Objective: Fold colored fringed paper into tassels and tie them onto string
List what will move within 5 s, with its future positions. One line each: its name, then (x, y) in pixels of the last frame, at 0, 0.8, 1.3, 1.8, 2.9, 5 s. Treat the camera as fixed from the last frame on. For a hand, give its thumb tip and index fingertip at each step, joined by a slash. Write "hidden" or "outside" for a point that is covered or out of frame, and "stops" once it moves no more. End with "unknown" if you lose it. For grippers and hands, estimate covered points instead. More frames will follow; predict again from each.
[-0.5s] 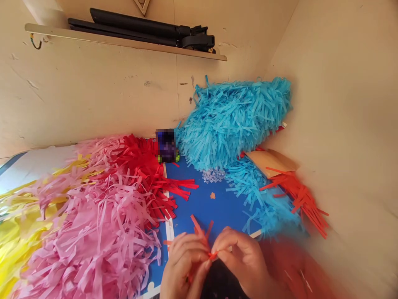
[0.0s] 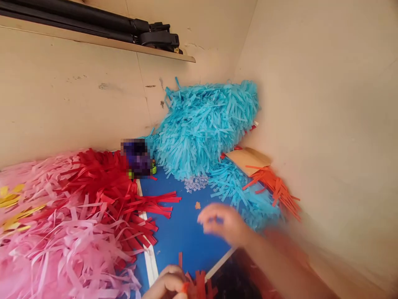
right hand: (201, 225)/(199, 226) outside outside outside outside unknown

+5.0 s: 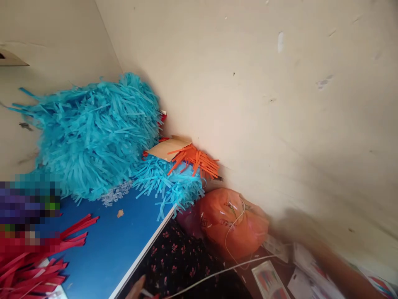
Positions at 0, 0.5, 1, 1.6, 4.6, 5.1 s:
white string: hidden (185, 233) (149, 246) outside hidden hidden

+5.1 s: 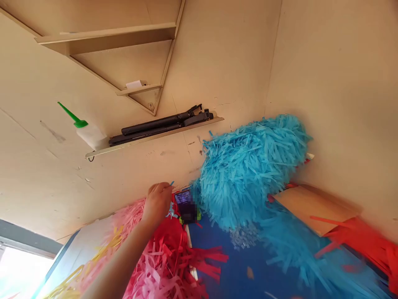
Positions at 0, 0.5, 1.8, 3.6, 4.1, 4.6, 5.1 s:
blue paper tassel: (171, 208) outside outside hidden hidden hidden hidden
red fringed paper sheet: hidden hidden hidden (170, 226) (168, 221) (159, 224) (138, 245)
white string: hidden (227, 285) outside (293, 203) (305, 224) (321, 250) (342, 286)
left hand: (172, 193)/(176, 193) outside outside (184, 220)/(181, 219) (163, 213)/(165, 214) (137, 205)/(141, 205) (113, 212)/(112, 210)

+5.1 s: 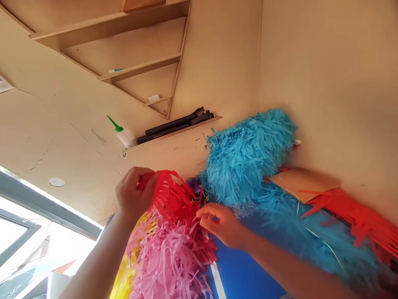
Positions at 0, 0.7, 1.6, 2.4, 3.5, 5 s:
red fringed paper sheet: (169, 191) (210, 234) (246, 255) (245, 258) (244, 255) (242, 250)
left hand: (155, 172)/(153, 173) (208, 224)/(208, 226) (239, 270)/(244, 276) (232, 255)/(231, 263) (235, 258)/(238, 257) (237, 257)/(237, 252)
right hand: (198, 222)/(193, 218) (215, 231)/(215, 227) (259, 266)/(261, 269) (252, 249)/(261, 257) (252, 257)/(249, 250) (252, 247)/(254, 251)

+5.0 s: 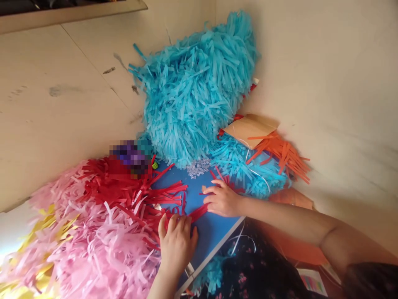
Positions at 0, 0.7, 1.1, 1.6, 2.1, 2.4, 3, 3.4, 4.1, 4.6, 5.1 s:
red fringed paper sheet: (198, 213) (196, 211) (196, 211) (197, 209) (196, 208) (195, 208) (195, 205) (198, 234) (199, 266) (187, 259) (199, 269)
left hand: (193, 223)/(193, 218) (184, 218)/(185, 221) (183, 216)/(186, 216) (192, 216)/(192, 214) (187, 214)/(188, 214) (185, 213)/(183, 216) (191, 212)/(196, 209) (181, 236)/(192, 231) (190, 251)/(193, 239) (164, 239)/(171, 236) (181, 238)/(184, 241)
right hand: (207, 208)/(209, 208) (206, 200)/(210, 201) (204, 199)/(205, 198) (203, 199)/(207, 203) (203, 200)/(205, 200) (203, 198)/(206, 198) (196, 205)/(202, 208) (192, 231)/(195, 234) (185, 246)/(191, 241) (197, 179)/(194, 178) (192, 181)/(192, 181)

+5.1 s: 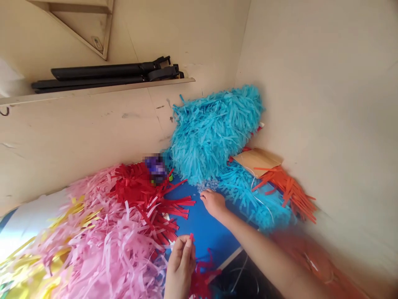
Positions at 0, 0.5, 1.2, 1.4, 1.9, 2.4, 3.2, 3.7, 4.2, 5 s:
red fringed paper sheet: (200, 274) (197, 287) (193, 265) (193, 264) (201, 262) (205, 258) (213, 266) (217, 267) (223, 268) (196, 294)
white string: (262, 203) (262, 203) (262, 203) (262, 203) (262, 203) (262, 203) (262, 203) (256, 196) (200, 218) (197, 249)
left hand: (190, 239)/(190, 247) (190, 242)/(191, 249) (192, 244)/(195, 243) (192, 243)/(195, 242) (197, 245)/(199, 243) (207, 251)/(207, 247) (205, 246)/(203, 246) unknown
right hand: (201, 197)/(201, 198) (199, 213)/(198, 217) (202, 238)/(201, 243) (202, 235)/(202, 240) (204, 240)/(202, 244) (204, 244)/(207, 250) (209, 238)/(205, 243) (242, 166)/(244, 170) (219, 222)/(218, 230) (200, 249)/(203, 261)

